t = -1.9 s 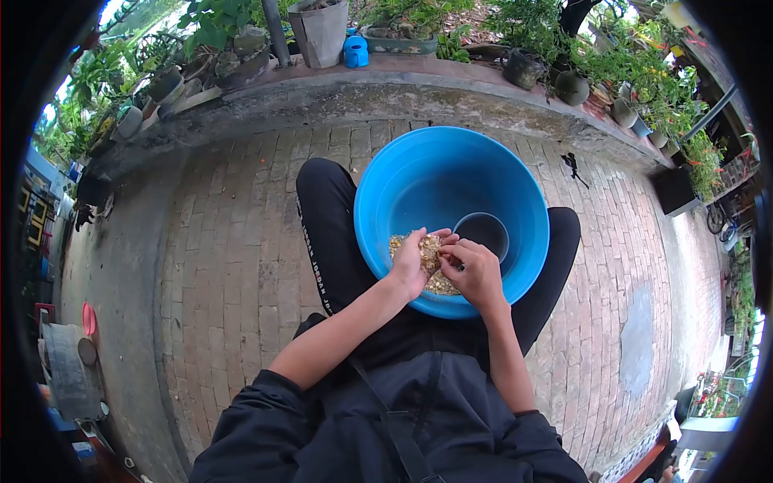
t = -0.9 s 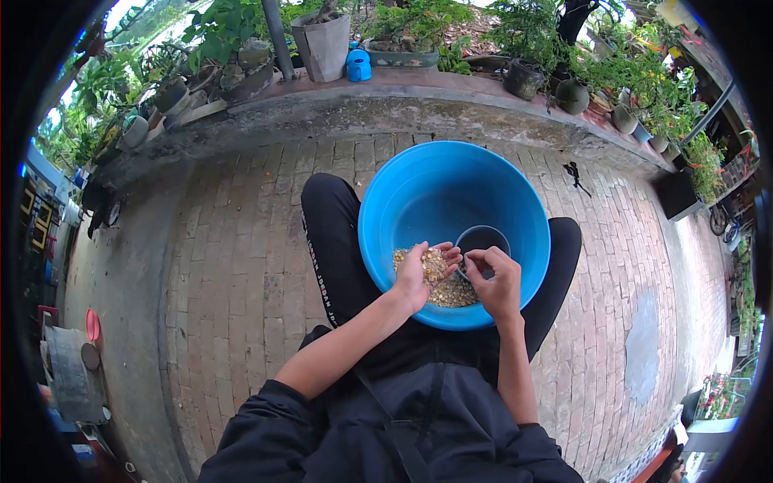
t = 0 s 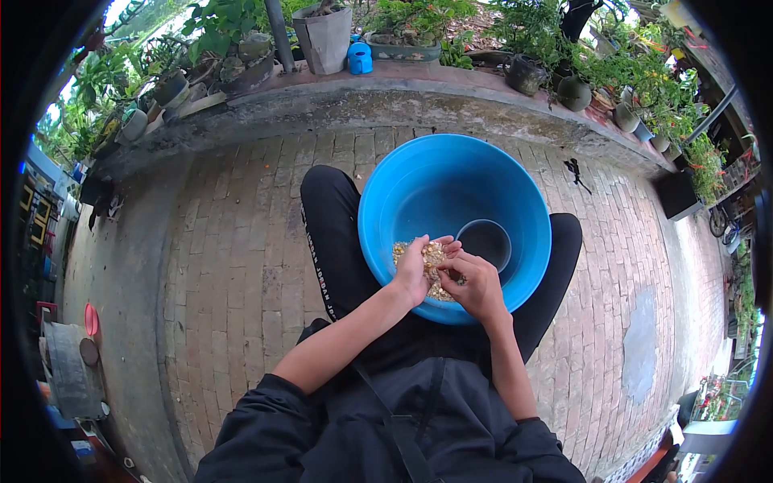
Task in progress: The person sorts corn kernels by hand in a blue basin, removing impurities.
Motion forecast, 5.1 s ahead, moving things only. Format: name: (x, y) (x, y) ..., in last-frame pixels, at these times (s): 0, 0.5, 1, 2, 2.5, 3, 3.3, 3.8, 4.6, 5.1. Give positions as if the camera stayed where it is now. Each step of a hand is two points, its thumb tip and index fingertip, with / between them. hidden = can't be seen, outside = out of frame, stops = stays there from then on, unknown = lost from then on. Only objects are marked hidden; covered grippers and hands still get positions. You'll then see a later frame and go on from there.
left hand: (426, 237)/(450, 237) (425, 238)/(450, 237) (427, 237)/(452, 239) (415, 229)/(438, 226) (415, 230)/(439, 228) unknown
right hand: (443, 277)/(445, 268) (440, 275)/(443, 265) (446, 268)/(443, 254) (459, 267)/(454, 251) (456, 269)/(451, 254) (454, 272)/(451, 258) (454, 271)/(448, 257) (452, 269)/(449, 254) (426, 266)/(426, 255) (425, 273)/(424, 262)

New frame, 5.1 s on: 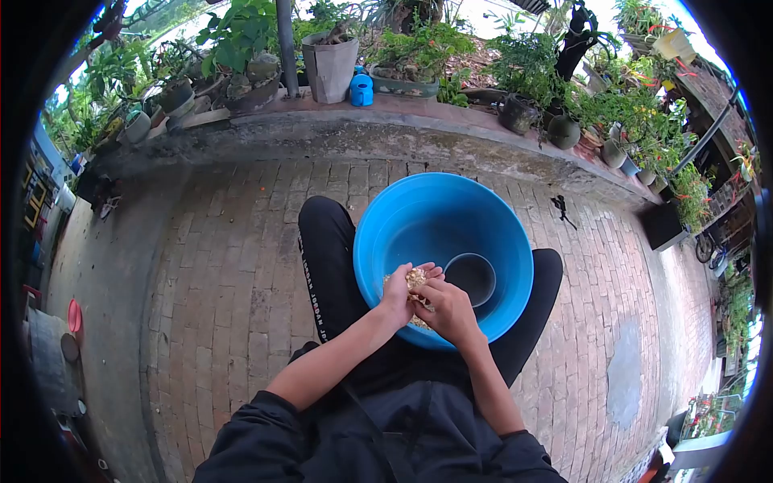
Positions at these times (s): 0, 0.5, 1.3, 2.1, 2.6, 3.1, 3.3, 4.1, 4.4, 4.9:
right hand: (416, 303)/(416, 293) (435, 295)/(435, 285) (463, 281)/(464, 275) (432, 283)/(435, 280) (429, 285)/(432, 281) (448, 279)/(448, 275) (467, 276)/(468, 275) (479, 273)/(481, 273) (471, 276)/(472, 274) (439, 281)/(438, 274)

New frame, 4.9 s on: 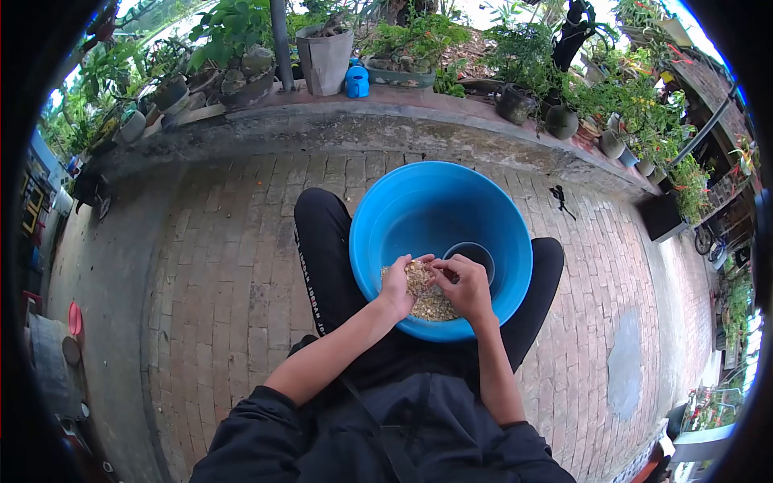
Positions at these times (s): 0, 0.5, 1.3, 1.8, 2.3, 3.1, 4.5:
right hand: (437, 271)/(437, 264) (414, 271)/(418, 266) (426, 266)/(430, 262) (429, 264)/(432, 260) (430, 262)/(426, 253) (426, 266)/(419, 260) (476, 259)/(479, 253)

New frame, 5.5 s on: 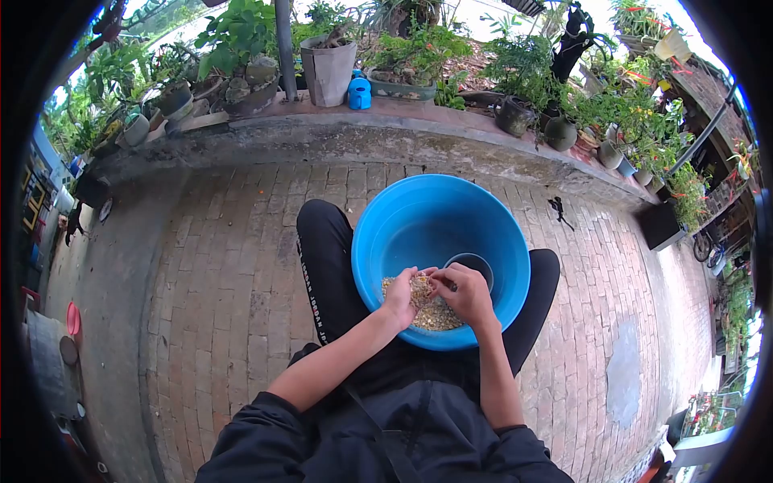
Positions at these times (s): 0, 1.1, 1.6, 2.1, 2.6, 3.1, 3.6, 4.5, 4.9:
right hand: (438, 282)/(437, 276) (430, 282)/(427, 275) (440, 279)/(438, 278) (473, 275)/(474, 272) (482, 276)/(482, 272) (495, 287)/(497, 286) (484, 302)/(487, 301) (442, 296)/(443, 289) (425, 293)/(422, 285)

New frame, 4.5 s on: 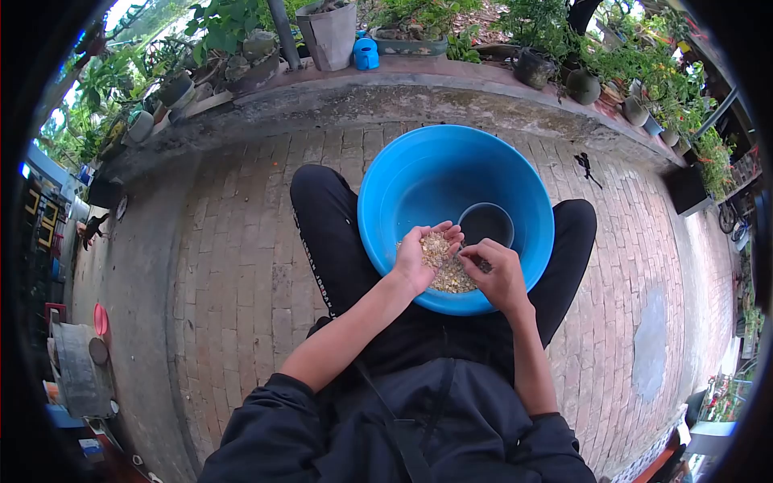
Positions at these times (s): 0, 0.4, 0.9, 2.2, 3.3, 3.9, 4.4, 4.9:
right hand: (465, 261)/(465, 254) (446, 258)/(443, 249) (449, 262)/(444, 251) (452, 259)/(452, 251) (442, 265)/(444, 256) (443, 267)/(444, 255) (449, 263)/(449, 255) (447, 263)/(448, 254)

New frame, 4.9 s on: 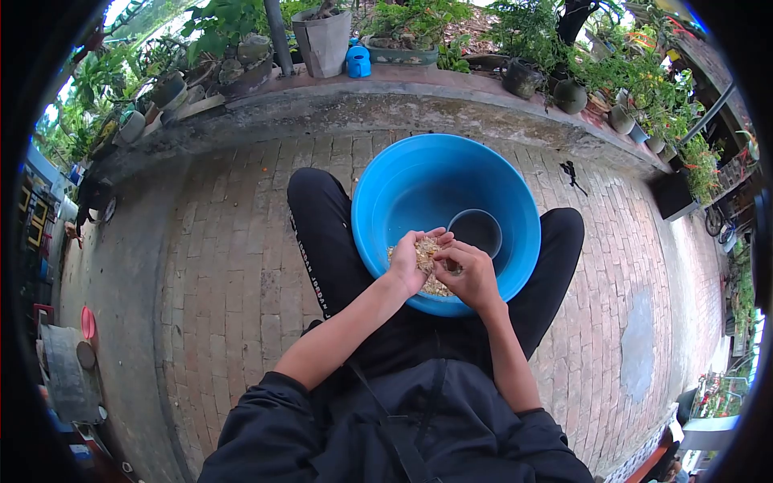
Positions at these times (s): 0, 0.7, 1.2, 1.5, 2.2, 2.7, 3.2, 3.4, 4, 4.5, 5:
right hand: (439, 266)/(439, 258) (482, 238)/(486, 239) (432, 265)/(434, 256) (431, 265)/(433, 255) (478, 236)/(485, 238) (432, 263)/(433, 257) (427, 260)/(426, 251) (430, 259)/(430, 248) (488, 233)/(491, 222) (453, 249)/(452, 239) (442, 259)/(442, 251)

